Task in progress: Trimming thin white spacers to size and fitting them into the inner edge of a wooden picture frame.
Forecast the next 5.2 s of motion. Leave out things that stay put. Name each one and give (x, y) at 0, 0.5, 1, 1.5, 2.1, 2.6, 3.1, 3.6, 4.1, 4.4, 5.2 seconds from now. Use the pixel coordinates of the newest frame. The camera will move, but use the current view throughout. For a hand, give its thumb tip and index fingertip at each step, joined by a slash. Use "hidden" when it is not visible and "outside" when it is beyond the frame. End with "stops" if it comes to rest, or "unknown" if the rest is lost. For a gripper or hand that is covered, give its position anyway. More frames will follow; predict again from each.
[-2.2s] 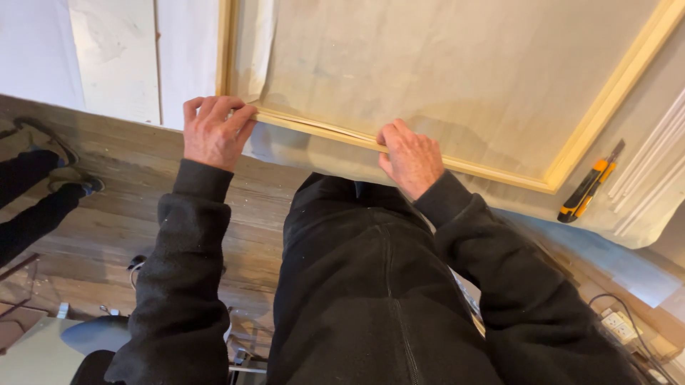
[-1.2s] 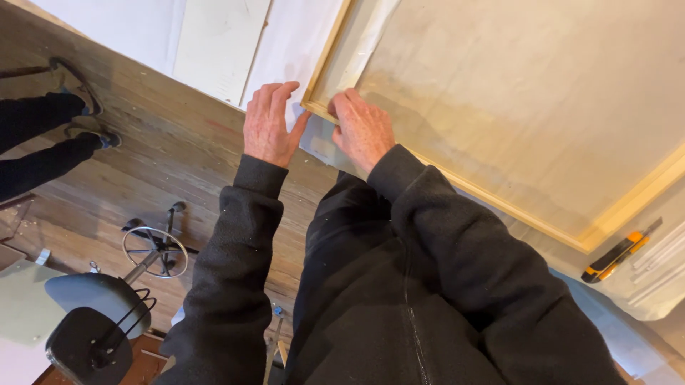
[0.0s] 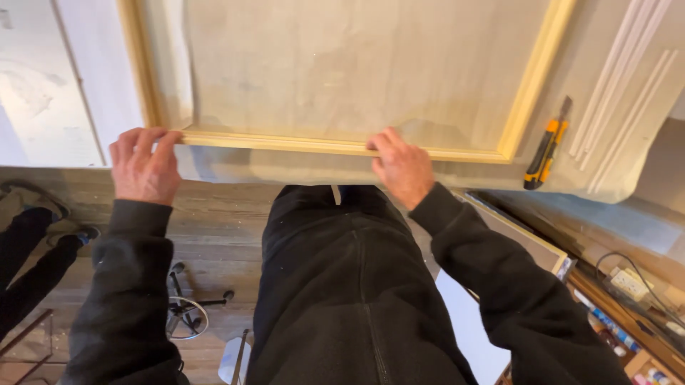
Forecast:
light wooden picture frame: (342, 37) (342, 37) (342, 37) (342, 37) (342, 37) (338, 11) outside outside outside outside outside
left hand: (167, 142)/(176, 136) (165, 148)/(176, 142) (187, 149)/(188, 141) (172, 152)/(151, 129) (304, 200)/(307, 184) (354, 163)/(346, 160) (341, 171)/(306, 155) (323, 144)/(261, 117) (227, 7)/outside (240, 7)/outside (246, 18)/outside
right hand: (382, 155)/(375, 148) (495, 168)/(497, 164) (425, 166)/(427, 156) (209, 159)/(198, 141) outside outside outside outside outside (495, 4)/outside (487, 23)/(514, 11)

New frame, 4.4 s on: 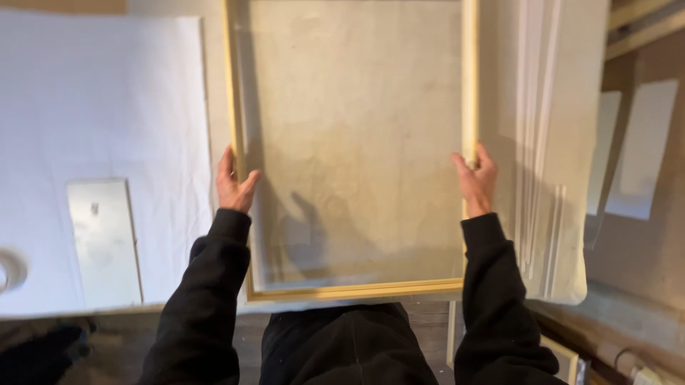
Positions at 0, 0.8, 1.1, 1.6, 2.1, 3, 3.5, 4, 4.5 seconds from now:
light wooden picture frame: (353, 134) (357, 137) (351, 141) (350, 233) stops
thin white spacer strip: hidden hidden hidden (545, 121) (552, 108) (403, 286) (402, 302) (425, 329) (421, 336)
left hand: (260, 174)/(228, 147) (265, 180)/(247, 147) (261, 192)/(235, 166) (331, 261)/(319, 239) (358, 276)/(350, 257) (351, 268)/(380, 258) (336, 308)/(361, 290) (337, 353)/(361, 338) (353, 346)/(373, 330)
right hand: (452, 156)/(470, 144) (451, 165)/(472, 153) (483, 181)/(490, 172) (528, 191)/(531, 193) (543, 184)/(545, 185) (515, 358)/(510, 356) (546, 344)/(532, 329) (589, 345)/(570, 320) (554, 355)/(539, 337)

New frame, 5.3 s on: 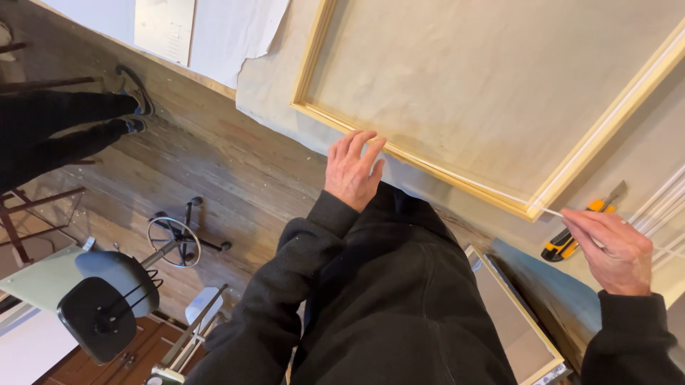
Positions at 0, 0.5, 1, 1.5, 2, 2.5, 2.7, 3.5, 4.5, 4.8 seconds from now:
thin white spacer strip: (460, 176) (465, 173) (455, 174) (463, 172) (469, 180) (473, 183) (475, 183) (481, 182) stops
yellow and black utility knife: (581, 226) (581, 226) (581, 226) (581, 226) (581, 226) (539, 280) (555, 309) (507, 267) (500, 258) (501, 259)
left hand: (378, 163)/(383, 139) (370, 158)/(377, 135) (415, 168)/(426, 152) (505, 197)/(505, 197) (500, 197)/(501, 199) (496, 197)/(501, 198) (495, 196)/(504, 197) (505, 192)/(519, 201) (512, 193)/(524, 204) (512, 194)/(526, 204)
right hand: (570, 224)/(567, 213) (559, 222)/(557, 208) (535, 212)/(533, 204) (539, 208)/(540, 203) (549, 239)/(580, 241) (535, 301)/(558, 295) (585, 338)/(586, 324) (508, 252)/(520, 247) (503, 243)/(513, 236) (505, 244)/(514, 236)

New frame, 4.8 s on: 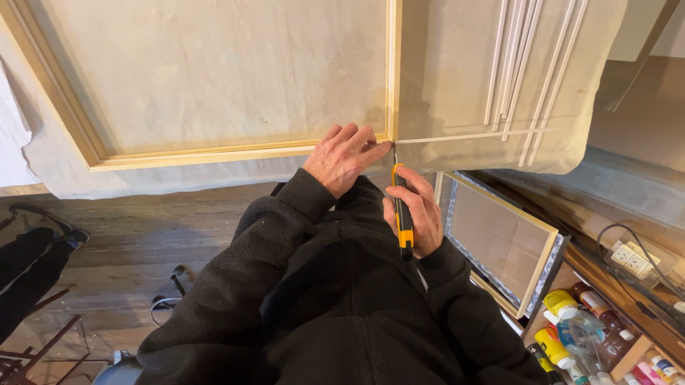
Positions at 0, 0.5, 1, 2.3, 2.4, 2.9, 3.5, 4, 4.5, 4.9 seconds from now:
thin white spacer strip: (330, 147) (330, 145) (330, 145) (330, 146) (330, 146) (330, 145) (331, 144) (363, 179) (355, 172) (357, 174)
yellow and black utility knife: (402, 207) (403, 206) (403, 206) (404, 206) (404, 206) (405, 205) (410, 207) (462, 232) (418, 233) (399, 221)
left hand: (369, 141)/(387, 145) (368, 143)/(387, 145) (367, 141)/(386, 144) (367, 143)/(385, 144) (367, 143)/(385, 144) (367, 142)/(385, 144) (364, 142)/(371, 142) (382, 180)/(389, 176) (370, 176)/(380, 173) (358, 177)/(383, 174)
right hand: (385, 196)/(388, 184) (386, 195)/(387, 184) (385, 196)/(387, 183) (385, 197)/(387, 184) (386, 197)/(388, 185) (387, 195)/(389, 183) (390, 196)/(394, 184) (458, 245)/(458, 209) (407, 247)/(423, 227) (392, 225)/(404, 204)

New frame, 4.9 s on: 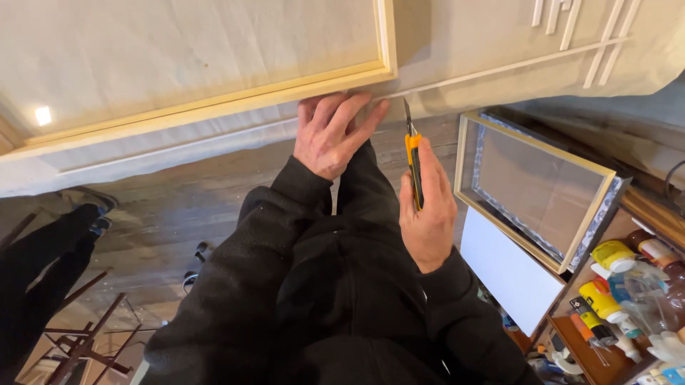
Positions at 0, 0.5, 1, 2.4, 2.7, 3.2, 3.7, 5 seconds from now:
yellow and black utility knife: (416, 166) (410, 164) (415, 166) (409, 163) (413, 167) (414, 162) (409, 160) (404, 158)
left hand: (355, 111)/(389, 104) (353, 111)/(387, 107) (369, 113)/(384, 114) (357, 113)/(386, 104) (360, 116)/(387, 107) (374, 112)/(387, 104) (376, 111)/(388, 103) (373, 120)/(394, 103)
right hand: (407, 175)/(422, 143) (403, 172)/(415, 138) (407, 175)/(422, 143) (402, 172)/(416, 141) (403, 177)/(421, 149) (402, 171)/(421, 146) (399, 168)/(416, 140) (396, 165)/(413, 133)

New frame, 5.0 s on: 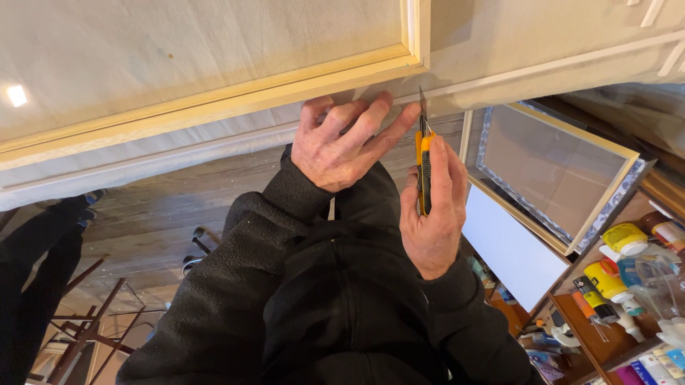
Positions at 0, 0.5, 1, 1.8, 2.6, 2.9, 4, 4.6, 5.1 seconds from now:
yellow and black utility knife: (424, 167) (424, 164) (423, 163) (430, 151) (427, 145) (421, 140) (423, 145) (424, 145) (433, 172)
left hand: (389, 127)/(414, 104) (382, 121)/(416, 104) (384, 120)/(414, 104) (393, 117)/(416, 113) (387, 102)/(406, 105) (381, 103)/(405, 103) (402, 66)/(491, 56) (399, 60)/(489, 58) (402, 73)/(481, 67)
right hand: (414, 173)/(437, 139) (414, 171)/(436, 136) (416, 170)/(434, 136) (425, 171)/(437, 136) (425, 174)/(437, 131) (420, 174)/(427, 128) (415, 176)/(431, 132) (414, 176)/(430, 131) (424, 199)/(452, 153)

